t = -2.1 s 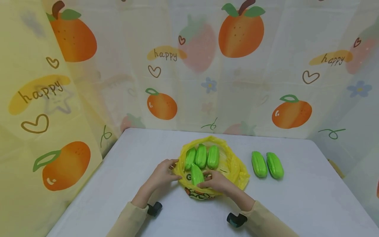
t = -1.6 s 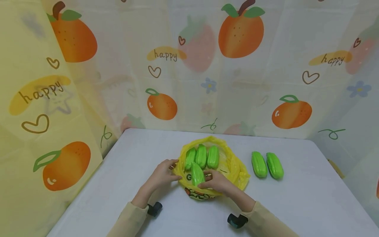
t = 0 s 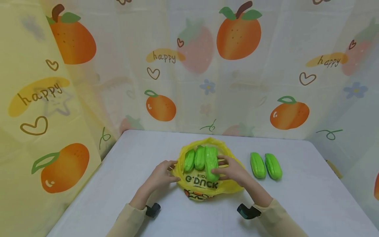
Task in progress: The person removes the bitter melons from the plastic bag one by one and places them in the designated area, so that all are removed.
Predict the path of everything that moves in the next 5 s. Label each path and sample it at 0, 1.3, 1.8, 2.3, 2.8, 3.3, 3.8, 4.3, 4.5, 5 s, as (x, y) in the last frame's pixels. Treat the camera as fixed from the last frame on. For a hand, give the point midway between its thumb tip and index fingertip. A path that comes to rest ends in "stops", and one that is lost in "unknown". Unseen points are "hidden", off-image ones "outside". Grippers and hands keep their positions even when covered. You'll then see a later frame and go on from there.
green bitter melon: (211, 164) (231, 156) (242, 154) (254, 154) (266, 155) (280, 156) (289, 159) (293, 162) (294, 164) (292, 167)
right hand: (210, 163) (230, 155) (241, 154) (252, 153) (265, 155) (279, 157) (288, 159) (293, 162) (293, 164) (291, 166)

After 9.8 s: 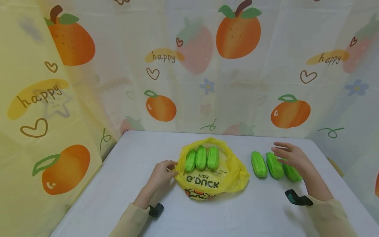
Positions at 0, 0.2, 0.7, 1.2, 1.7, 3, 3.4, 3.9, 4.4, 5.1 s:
right hand: (268, 145) (262, 144) (248, 141) (235, 140) (224, 143) (214, 155) (212, 156) (212, 158) (211, 158) (212, 155)

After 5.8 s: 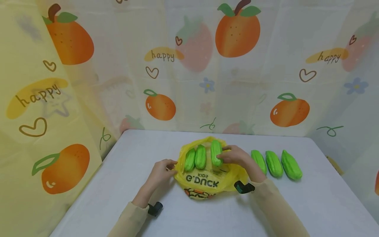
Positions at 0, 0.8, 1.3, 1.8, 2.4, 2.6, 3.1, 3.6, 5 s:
green bitter melon: (216, 153) (224, 153) (231, 156) (236, 160) (243, 167) (246, 170) (253, 179) (261, 188) (266, 194)
right hand: (216, 153) (223, 154) (230, 157) (235, 161) (243, 168) (247, 171) (253, 180) (261, 188) (266, 192)

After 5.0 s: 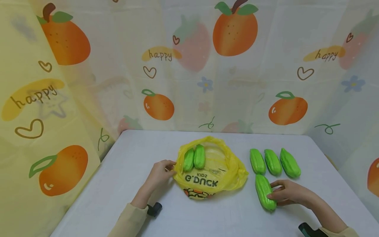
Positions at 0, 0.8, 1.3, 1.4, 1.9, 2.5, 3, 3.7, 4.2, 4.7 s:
right hand: (265, 190) (266, 189) (270, 186) (270, 184) (263, 167) (243, 156) (231, 151) (216, 151) (207, 152) (201, 153)

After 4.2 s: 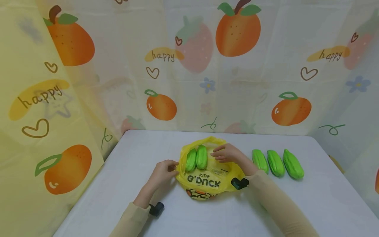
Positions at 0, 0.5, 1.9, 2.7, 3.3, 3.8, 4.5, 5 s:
green bitter melon: (201, 157) (201, 157) (201, 159) (207, 159) (215, 157) (223, 157) (236, 157) (246, 159)
right hand: (209, 152) (203, 154) (199, 158) (205, 157) (213, 156) (221, 155) (233, 156) (244, 158)

